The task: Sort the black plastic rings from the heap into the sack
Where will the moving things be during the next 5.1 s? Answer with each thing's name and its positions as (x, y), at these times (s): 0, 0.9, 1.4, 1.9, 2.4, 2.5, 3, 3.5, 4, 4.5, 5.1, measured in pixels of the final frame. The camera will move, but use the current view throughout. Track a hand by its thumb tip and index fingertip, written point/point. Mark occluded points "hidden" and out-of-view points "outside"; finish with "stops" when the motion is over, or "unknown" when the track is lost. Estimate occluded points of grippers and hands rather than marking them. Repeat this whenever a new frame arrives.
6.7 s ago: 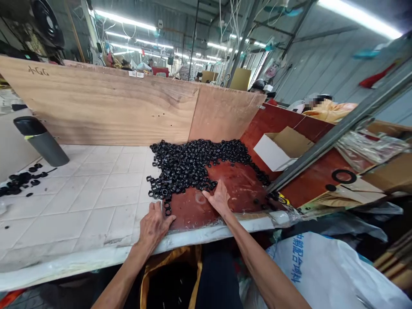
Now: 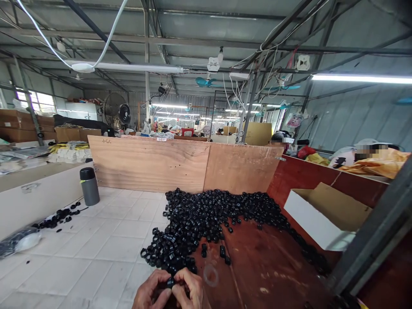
black plastic rings: hidden (169, 306) (170, 296) (174, 296) (175, 298) (175, 298) (176, 296) (178, 302) (177, 297) (176, 302) outside
left hand: (170, 285)/(174, 282) outside/(171, 302) (169, 306)/(173, 292) (174, 306)/(174, 292) (175, 305)/(177, 296) (175, 305)/(176, 297) (175, 302)/(177, 294) (177, 304)/(180, 295) (174, 303)/(177, 293) (173, 307)/(178, 298) outside
right hand: (174, 284)/(174, 286) outside (180, 299)/(181, 286) (180, 298)/(178, 292) (177, 297)/(177, 300) (177, 297)/(179, 308) (180, 296)/(174, 294) (181, 293)/(178, 281) (182, 293)/outside (179, 299)/outside outside

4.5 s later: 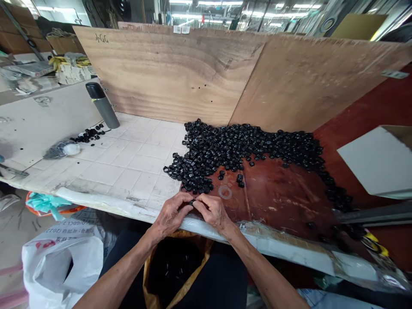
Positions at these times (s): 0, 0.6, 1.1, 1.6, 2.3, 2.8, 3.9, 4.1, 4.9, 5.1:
black plastic rings: (192, 203) (182, 236) hidden hidden hidden hidden hidden hidden hidden hidden
left hand: (190, 206)/(195, 202) (181, 235)/(183, 234) (181, 196)/(184, 191) (182, 197)/(186, 190) (188, 198)/(187, 192) (188, 198)/(188, 191) unknown
right hand: (195, 202)/(196, 209) (186, 222)/(188, 226) (197, 195)/(194, 195) (192, 197)/(189, 196) (193, 198)/(195, 197) (193, 196)/(190, 192) (186, 191)/(188, 198) (189, 190)/(187, 197) (191, 197)/(190, 197) (192, 197)/(191, 200)

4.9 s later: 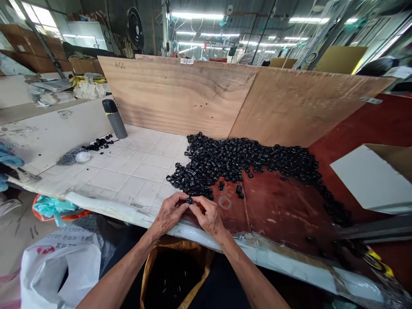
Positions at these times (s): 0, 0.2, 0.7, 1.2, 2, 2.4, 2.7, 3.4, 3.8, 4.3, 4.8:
black plastic rings: hidden hidden hidden hidden (184, 201) (185, 200) (187, 199) (189, 199) (189, 199) (187, 199) (182, 215)
left hand: (187, 204)/(190, 199) (188, 206)/(190, 202) (182, 221)/(182, 220) (183, 197)/(187, 190) (178, 201)/(182, 194) (185, 205)/(185, 196) (187, 204)/(186, 198) (187, 204)/(188, 201) (187, 204)/(188, 201) (186, 202)/(186, 198) (179, 221)/(183, 218)
right hand: (193, 205)/(192, 204) (194, 205)/(193, 208) (193, 217)/(197, 223) (195, 201)/(194, 197) (196, 200)/(193, 195) (194, 200)/(189, 195) (192, 201)/(189, 198) (190, 201)/(191, 194) (191, 201)/(190, 202) (191, 202)/(191, 206) (183, 218)/(185, 219)

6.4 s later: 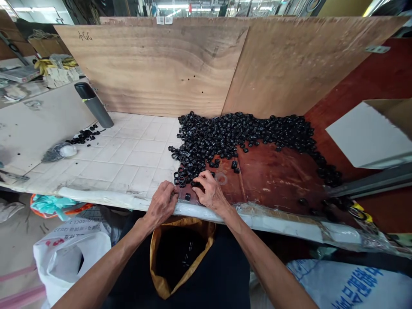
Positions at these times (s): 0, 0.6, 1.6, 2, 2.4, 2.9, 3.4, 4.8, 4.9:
black plastic rings: hidden hidden (187, 188) (187, 189) (189, 187) (188, 187) (187, 190) (186, 201) (185, 209)
left hand: (175, 193)/(179, 193) (166, 204)/(167, 205) (180, 188)/(184, 187) (183, 193)/(184, 187) (186, 192)/(188, 186) (188, 192)/(185, 188) (189, 194)/(189, 188) (187, 206)/(188, 200) (184, 214)/(187, 208)
right hand: (196, 186)/(192, 181) (196, 186)/(192, 182) (195, 190)/(189, 187) (193, 190)/(189, 187) (193, 190)/(192, 188) (192, 189)/(191, 188) (191, 189)/(189, 186) (190, 202)/(187, 202) (188, 208)/(188, 211)

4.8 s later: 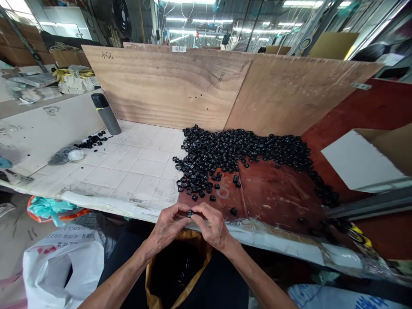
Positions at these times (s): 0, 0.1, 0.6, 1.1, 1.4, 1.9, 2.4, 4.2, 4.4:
black plastic rings: (190, 214) (188, 222) (184, 241) hidden hidden hidden hidden hidden hidden
left hand: (191, 219)/(191, 213) (188, 227)/(190, 220) (178, 240)/(185, 236) (187, 198)/(188, 200) (191, 198)/(189, 192) (192, 201)/(193, 196) (193, 200)/(193, 196) unknown
right hand: (194, 215)/(191, 214) (192, 221)/(191, 225) (187, 221)/(188, 233) (195, 201)/(192, 198) stops

